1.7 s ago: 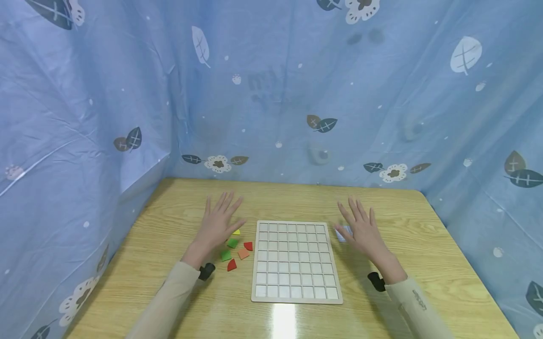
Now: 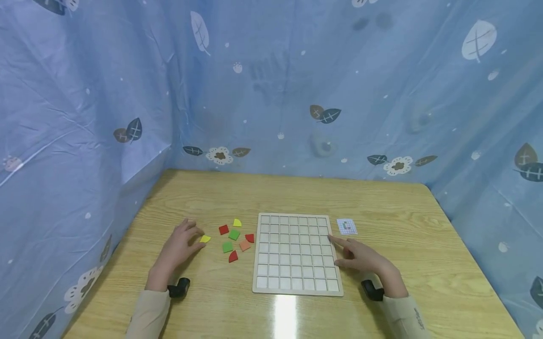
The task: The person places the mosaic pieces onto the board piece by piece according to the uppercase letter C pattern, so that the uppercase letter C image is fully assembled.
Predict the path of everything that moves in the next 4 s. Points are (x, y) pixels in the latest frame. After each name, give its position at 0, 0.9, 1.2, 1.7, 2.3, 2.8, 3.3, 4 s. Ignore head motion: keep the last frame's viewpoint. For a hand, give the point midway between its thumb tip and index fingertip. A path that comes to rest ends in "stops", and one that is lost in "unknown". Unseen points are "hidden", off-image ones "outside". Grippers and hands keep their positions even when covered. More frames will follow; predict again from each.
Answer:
yellow quarter-circle mosaic piece: (205, 239) (217, 234) (226, 233) (238, 236) (252, 234) (263, 234) (272, 232) (279, 231)
left hand: (204, 242) (218, 235) (227, 235) (239, 236) (253, 235) (264, 235) (274, 232) (280, 230)

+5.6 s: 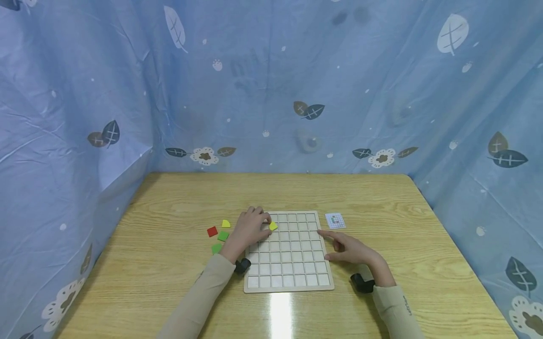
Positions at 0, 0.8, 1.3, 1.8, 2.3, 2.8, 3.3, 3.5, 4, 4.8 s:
left hand: (272, 229) (276, 228) (276, 228) (273, 229) (260, 226) (241, 226) (223, 225) (216, 227) (209, 234) (220, 230)

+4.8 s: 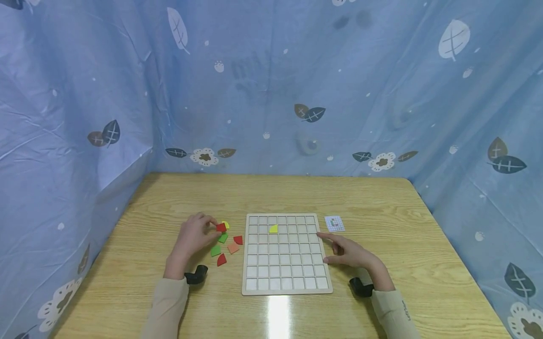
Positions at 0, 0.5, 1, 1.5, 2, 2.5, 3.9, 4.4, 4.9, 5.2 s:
red square mosaic piece: (221, 228) (238, 230) (254, 233) (268, 235) (278, 231) (282, 228) stops
left hand: (219, 231) (236, 233) (253, 237) (266, 237) (278, 233) (282, 231) (269, 228) (253, 227) (234, 227) (227, 226)

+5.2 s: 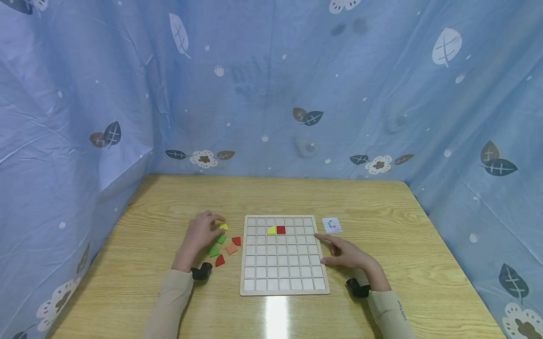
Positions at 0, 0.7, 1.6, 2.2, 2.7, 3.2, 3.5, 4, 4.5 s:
yellow quarter-circle mosaic piece: (223, 226) (225, 226) (244, 226) (259, 228) (270, 230) (280, 230) (286, 229) stops
left hand: (226, 227) (223, 228) (243, 228) (259, 230) (269, 232) (280, 232) (286, 231) (290, 231) (290, 231)

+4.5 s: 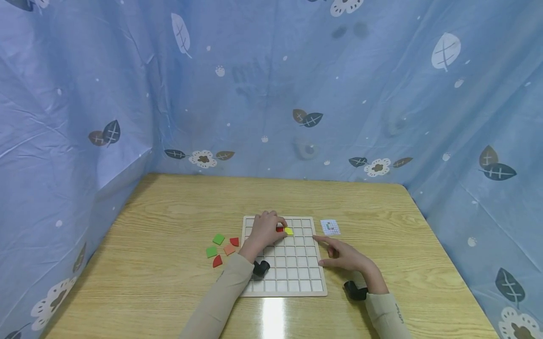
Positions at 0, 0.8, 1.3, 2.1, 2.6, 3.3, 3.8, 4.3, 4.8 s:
green square mosaic piece: (218, 239) (218, 239) (218, 239) (218, 239) (218, 239) (218, 240) (221, 238) (231, 235) (244, 239)
left hand: (289, 232) (282, 233) (268, 234) (241, 239) (227, 238) (217, 239) (219, 238) (230, 238) (243, 242)

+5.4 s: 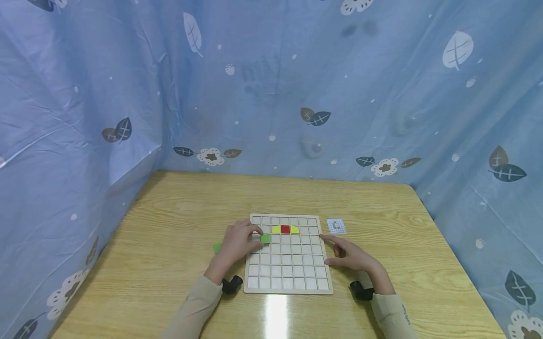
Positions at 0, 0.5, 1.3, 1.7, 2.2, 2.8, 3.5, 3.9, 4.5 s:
green square mosaic piece: (266, 239) (273, 238) stops
left hand: (265, 242) (274, 240) (276, 240) (276, 240) (265, 241) (244, 243) (223, 246) (217, 251) (220, 248)

